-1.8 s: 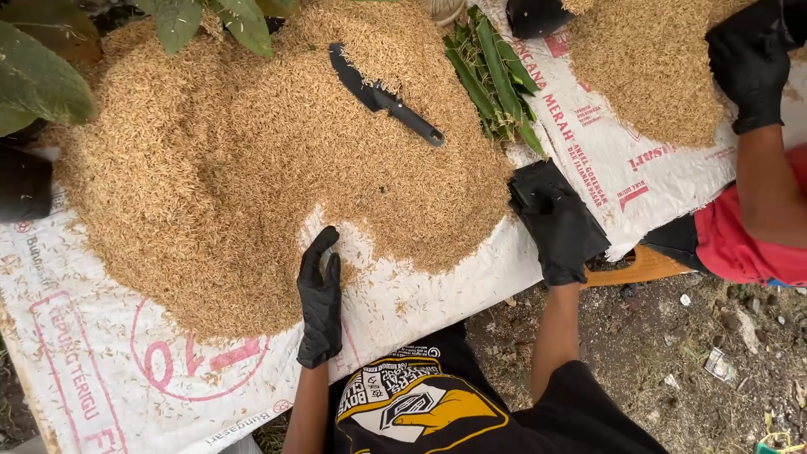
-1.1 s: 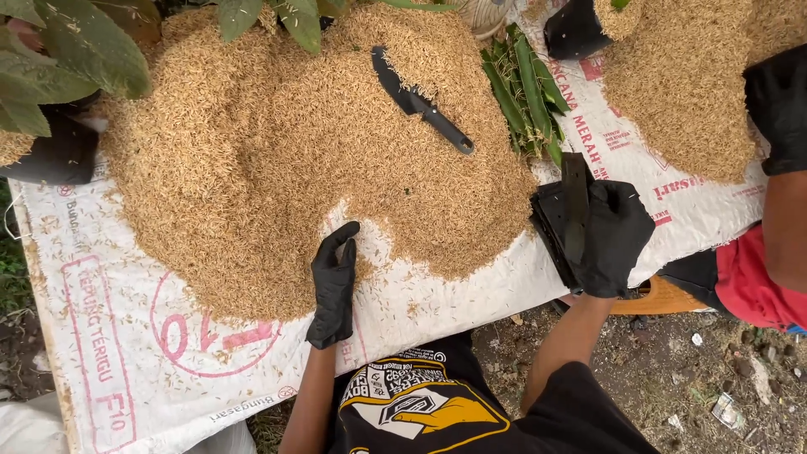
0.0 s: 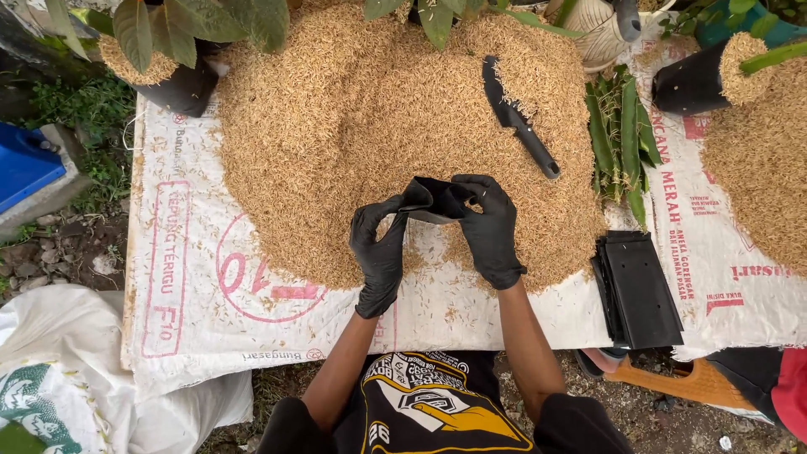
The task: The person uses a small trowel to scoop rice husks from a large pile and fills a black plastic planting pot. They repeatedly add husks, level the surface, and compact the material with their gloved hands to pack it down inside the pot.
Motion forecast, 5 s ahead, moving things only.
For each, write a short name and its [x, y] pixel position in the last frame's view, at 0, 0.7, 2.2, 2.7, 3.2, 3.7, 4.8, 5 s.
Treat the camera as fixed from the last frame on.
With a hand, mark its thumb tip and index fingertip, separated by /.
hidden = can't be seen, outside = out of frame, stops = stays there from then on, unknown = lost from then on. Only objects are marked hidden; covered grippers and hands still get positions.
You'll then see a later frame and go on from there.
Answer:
left hand: [408, 207]/[396, 199] [394, 192]/[378, 145] [395, 192]/[389, 142] [409, 197]/[418, 210] [416, 200]/[427, 174] [418, 208]/[426, 180] [392, 211]/[405, 177] [392, 211]/[406, 176]
right hand: [444, 193]/[451, 180] [453, 179]/[448, 173] [457, 194]/[452, 159] [476, 203]/[469, 177] [442, 188]/[431, 170] [419, 218]/[416, 212] [401, 214]/[402, 202] [403, 217]/[405, 205]

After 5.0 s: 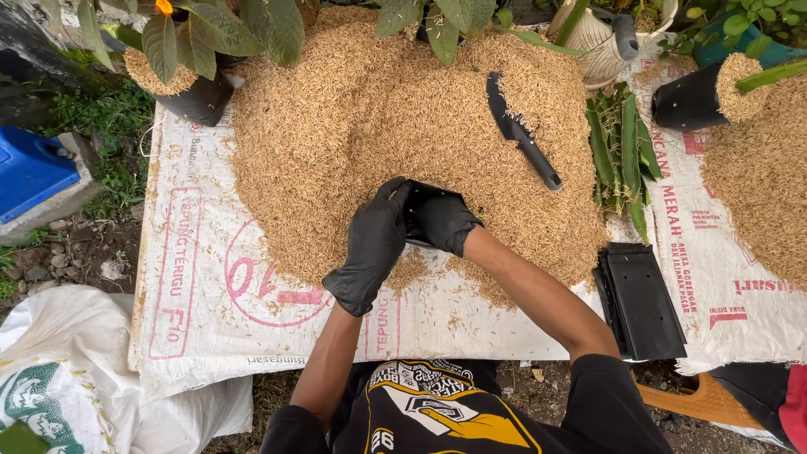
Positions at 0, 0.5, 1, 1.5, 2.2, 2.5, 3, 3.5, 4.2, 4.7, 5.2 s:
small black trowel with gray handle: [520, 132] [520, 132] [520, 132] [520, 132] [520, 132] [520, 132] [520, 132] [520, 132] [520, 132] [537, 126] [594, 147]
left hand: [396, 218]/[410, 185] [404, 222]/[410, 185] [410, 214]/[407, 185] [411, 225]/[421, 197] [412, 226]/[415, 190] [413, 223]/[417, 189] [408, 225]/[415, 189] [405, 227]/[413, 189] [415, 212]/[411, 184] stops
right hand: [407, 226]/[409, 214] [403, 227]/[414, 211] [413, 245]/[421, 237] [405, 238]/[416, 213] [406, 235]/[417, 213] [408, 238]/[431, 225] [390, 225]/[399, 210] [409, 231]/[408, 213] [473, 152]/[479, 138] [570, 143]/[572, 131] [643, 145]/[646, 144]

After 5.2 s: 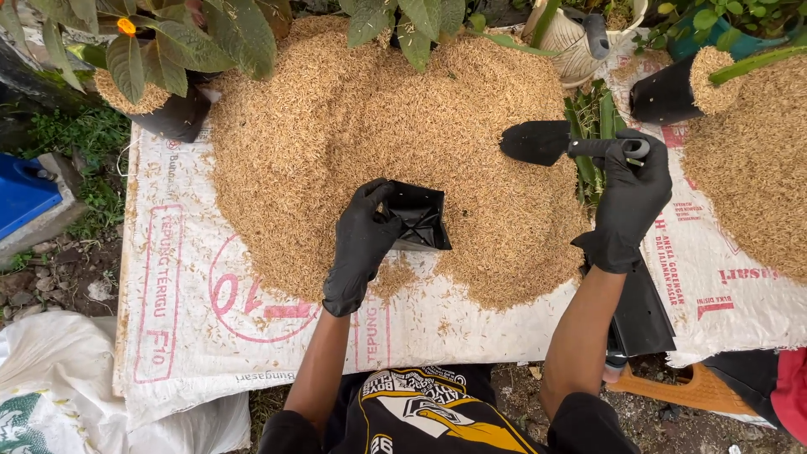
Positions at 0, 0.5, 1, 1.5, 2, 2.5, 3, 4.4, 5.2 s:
small black trowel with gray handle: [570, 146] [479, 153] [505, 143] [470, 138] [477, 143] [478, 177] [457, 204] [443, 221] [483, 182]
left hand: [398, 218]/[396, 187] [397, 221]/[388, 187] [402, 220]/[388, 184] [396, 216]/[384, 183] [392, 218]/[385, 185] [393, 217]/[385, 182] [392, 220]/[389, 181] [387, 231]/[387, 189] [386, 232]/[386, 192]
right hand: [617, 142]/[620, 141] [495, 146]/[499, 140] [516, 144]/[529, 136] [472, 137]/[485, 129] [491, 144]/[501, 136] [506, 172]/[509, 163] [471, 202]/[478, 189] [438, 220]/[438, 201] [502, 176]/[510, 167]

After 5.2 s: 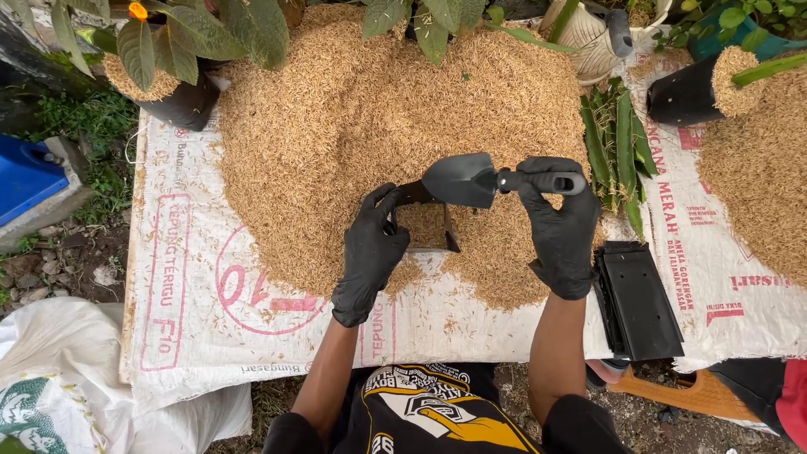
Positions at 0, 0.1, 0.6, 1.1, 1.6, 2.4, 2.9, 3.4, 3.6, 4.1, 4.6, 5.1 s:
small black trowel with gray handle: [501, 182] [527, 165] [488, 170] [506, 156] [470, 161] [532, 143] [479, 134] [482, 135] [486, 146] [498, 200] [468, 214] [460, 220]
left hand: [397, 228]/[398, 187] [397, 231]/[396, 189] [397, 231]/[401, 188] [400, 235]/[361, 182] [418, 256]/[379, 197] [415, 240]/[381, 193] [419, 239]/[386, 196] [413, 237]/[384, 194] [413, 237]/[387, 194] [415, 237]/[391, 197] [424, 240]/[396, 199] [416, 220]/[387, 195]
right hand: [521, 176]/[530, 166] [552, 157]/[562, 149] [504, 148]/[496, 160] [532, 143]/[535, 145] [493, 145]/[490, 150] [547, 146]/[558, 137] [498, 137]/[506, 128] [502, 140]/[512, 132] [512, 149]/[518, 139] [533, 200]/[536, 188] [491, 213]/[499, 203] [468, 221]/[479, 212]

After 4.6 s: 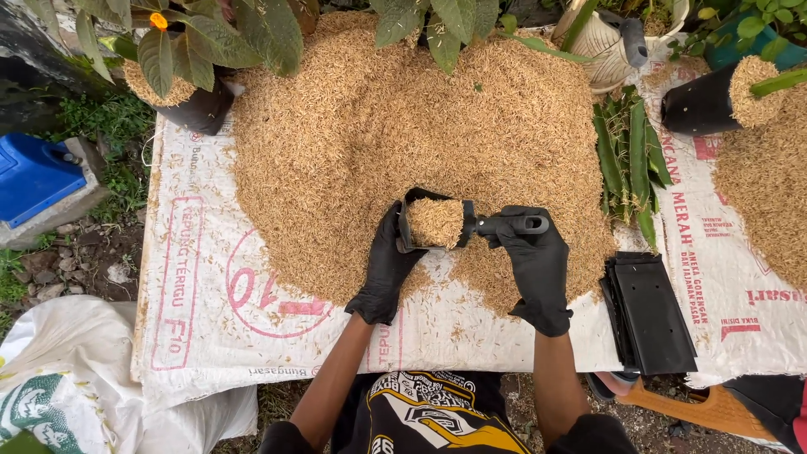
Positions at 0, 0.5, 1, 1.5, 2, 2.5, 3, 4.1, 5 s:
small black trowel with gray handle: [475, 224] [466, 231] [470, 230] [462, 231] [486, 227] [460, 229] [506, 208] [488, 147] [473, 148]
left hand: [430, 247]/[403, 206] [422, 228]/[394, 203] [430, 239]/[430, 212] [421, 230]/[412, 195] [429, 245]/[430, 243] [441, 255]/[401, 184] [435, 262]/[400, 196] [436, 261]/[403, 196] [434, 246]/[395, 186]
right hand: [498, 224]/[507, 214] [475, 232]/[486, 223] [478, 231]/[481, 218] [474, 229]/[470, 217] [488, 227]/[494, 210] [466, 236]/[468, 224] [513, 219]/[530, 204] [503, 148]/[513, 142] [481, 150]/[492, 147]

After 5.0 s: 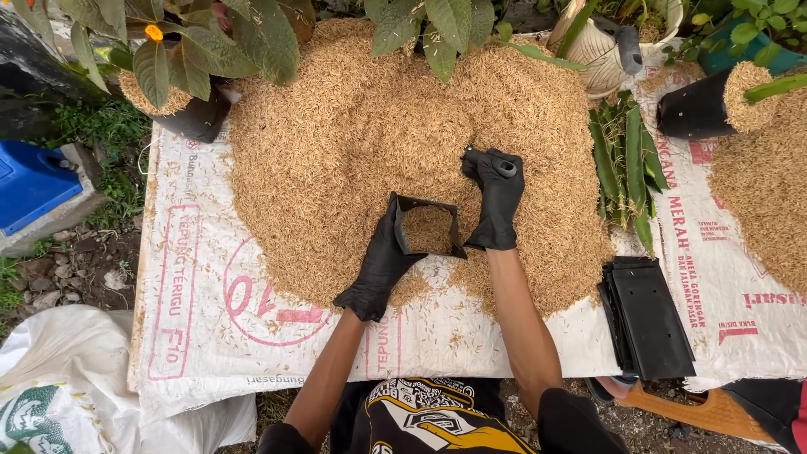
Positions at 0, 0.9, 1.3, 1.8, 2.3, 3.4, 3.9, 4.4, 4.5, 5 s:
small black trowel with gray handle: [470, 154] [501, 164] [506, 170] [511, 187] [513, 220] [496, 232] [493, 234] [474, 236] [477, 229] [482, 233]
left hand: [433, 252]/[393, 193] [429, 262]/[428, 251] [413, 251]/[423, 237] [404, 242]/[415, 213] [402, 240]/[414, 214] [400, 242]/[405, 209] [408, 241]/[406, 207] [424, 258]/[409, 208] [425, 258]/[409, 209] [424, 259]/[422, 236]
right hand: [479, 156]/[490, 153] [514, 170]/[529, 166] [521, 175]/[533, 170] [534, 194]/[544, 186] [543, 224]/[548, 211] [522, 236]/[529, 222] [508, 234]/[520, 222] [476, 240]/[484, 229] [482, 233]/[487, 222] [494, 236]/[498, 225]

